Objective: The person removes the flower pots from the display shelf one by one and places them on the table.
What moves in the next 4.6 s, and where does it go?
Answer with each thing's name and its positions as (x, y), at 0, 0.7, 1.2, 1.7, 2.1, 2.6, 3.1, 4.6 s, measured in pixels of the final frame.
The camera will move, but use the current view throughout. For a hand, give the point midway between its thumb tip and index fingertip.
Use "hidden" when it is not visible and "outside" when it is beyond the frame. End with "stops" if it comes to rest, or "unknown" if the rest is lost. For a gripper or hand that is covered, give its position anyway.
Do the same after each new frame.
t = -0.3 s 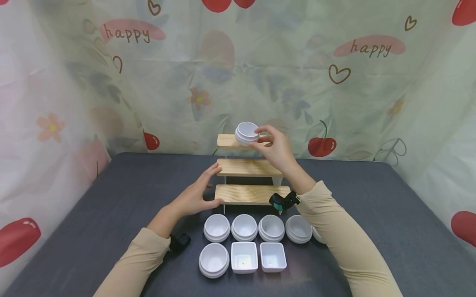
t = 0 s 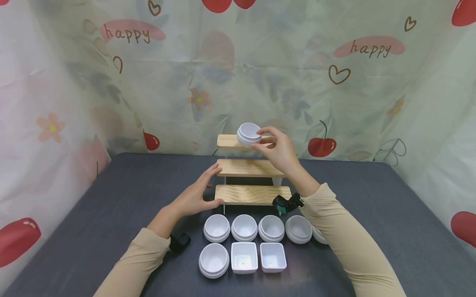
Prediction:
round white flower pot: (249, 134) (252, 139) (254, 146) (255, 150) (257, 154) (258, 158) (260, 163) (272, 179)
right hand: (254, 140) (257, 145) (260, 152) (262, 157) (263, 160) (265, 164) (267, 169) (280, 184)

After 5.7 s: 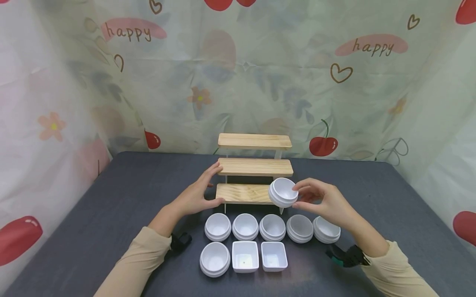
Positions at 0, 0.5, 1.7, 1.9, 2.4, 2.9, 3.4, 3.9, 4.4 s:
round white flower pot: (283, 192) (288, 200) (301, 216) (304, 218) (306, 225) (307, 230) (307, 237) (307, 243) (306, 251)
right hand: (292, 196) (296, 203) (310, 218) (313, 220) (314, 227) (316, 232) (317, 239) (318, 245) (317, 251)

